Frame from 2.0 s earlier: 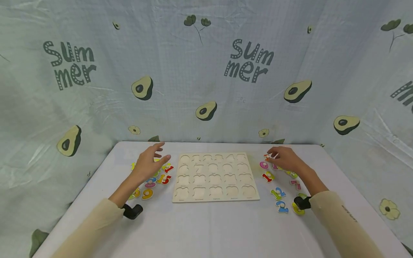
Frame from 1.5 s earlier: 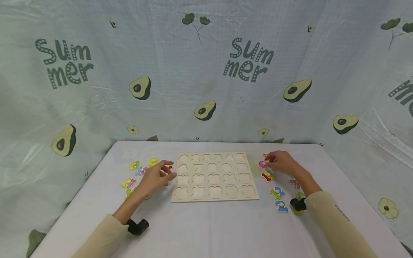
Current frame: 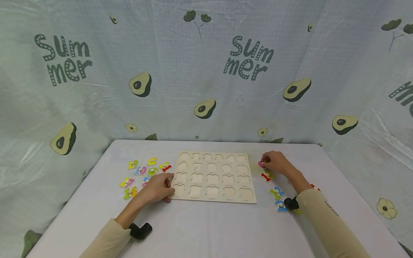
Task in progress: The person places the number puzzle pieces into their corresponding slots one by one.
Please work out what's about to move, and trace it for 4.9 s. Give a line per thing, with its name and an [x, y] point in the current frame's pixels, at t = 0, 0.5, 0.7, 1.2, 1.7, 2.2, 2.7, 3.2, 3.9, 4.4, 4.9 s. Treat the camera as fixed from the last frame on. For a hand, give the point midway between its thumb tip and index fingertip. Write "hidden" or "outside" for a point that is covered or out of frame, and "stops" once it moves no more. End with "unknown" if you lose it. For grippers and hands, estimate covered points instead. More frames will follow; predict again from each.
pink number 0 puzzle piece: [261, 164] [261, 164] [261, 164] [261, 159] [250, 150] [226, 144] [195, 150] [184, 153] [182, 157] stops
right hand: [259, 164] [259, 164] [259, 164] [258, 159] [247, 150] [223, 145] [192, 149] [181, 152] [179, 156] stops

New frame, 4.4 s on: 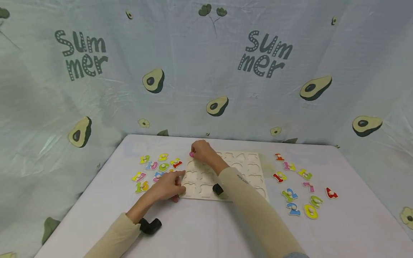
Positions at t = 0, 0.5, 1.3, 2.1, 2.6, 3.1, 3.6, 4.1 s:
right hand: [190, 153] [191, 153] [190, 154] [190, 154] [190, 153] [201, 146] [223, 143] [245, 144]

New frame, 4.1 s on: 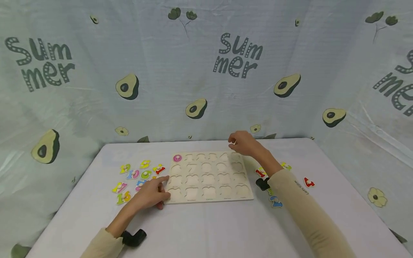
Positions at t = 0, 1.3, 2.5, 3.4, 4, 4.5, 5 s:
orange number 1 puzzle piece: hidden [260, 153] [260, 153] [248, 147] [228, 151] [211, 151] [199, 152]
right hand: [226, 144] [257, 151] [257, 153] [244, 148] [225, 151] [208, 151] [196, 152]

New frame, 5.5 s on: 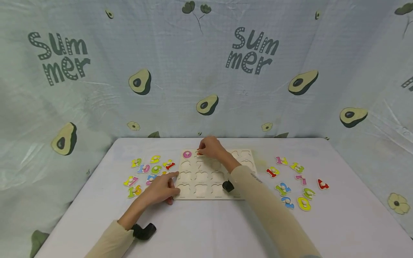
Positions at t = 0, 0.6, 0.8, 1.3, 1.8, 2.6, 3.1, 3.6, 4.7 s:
right hand: [196, 151] [193, 154] [194, 154] [195, 154] [195, 154] [195, 156] [194, 157] [199, 151] [252, 163]

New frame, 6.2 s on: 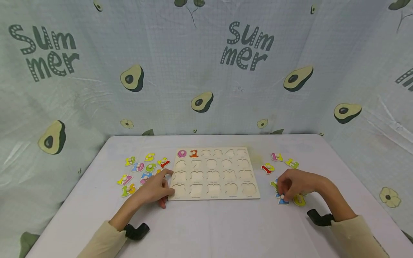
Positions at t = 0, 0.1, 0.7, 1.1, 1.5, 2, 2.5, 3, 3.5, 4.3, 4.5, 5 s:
blue number 2 puzzle piece: [283, 199] [282, 199] [282, 199] [277, 191] [271, 182] [254, 168] [235, 156] [217, 145] [209, 144] [205, 151] stops
right hand: [279, 199] [279, 199] [277, 198] [273, 191] [268, 181] [252, 169] [232, 156] [213, 145] [206, 144] [203, 150] stops

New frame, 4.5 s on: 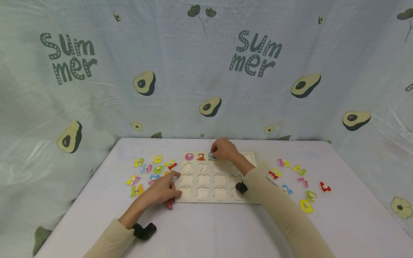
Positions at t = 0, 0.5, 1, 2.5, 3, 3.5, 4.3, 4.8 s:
right hand: [209, 154] [210, 156] [209, 156] [275, 164] [303, 192] [310, 198] stops

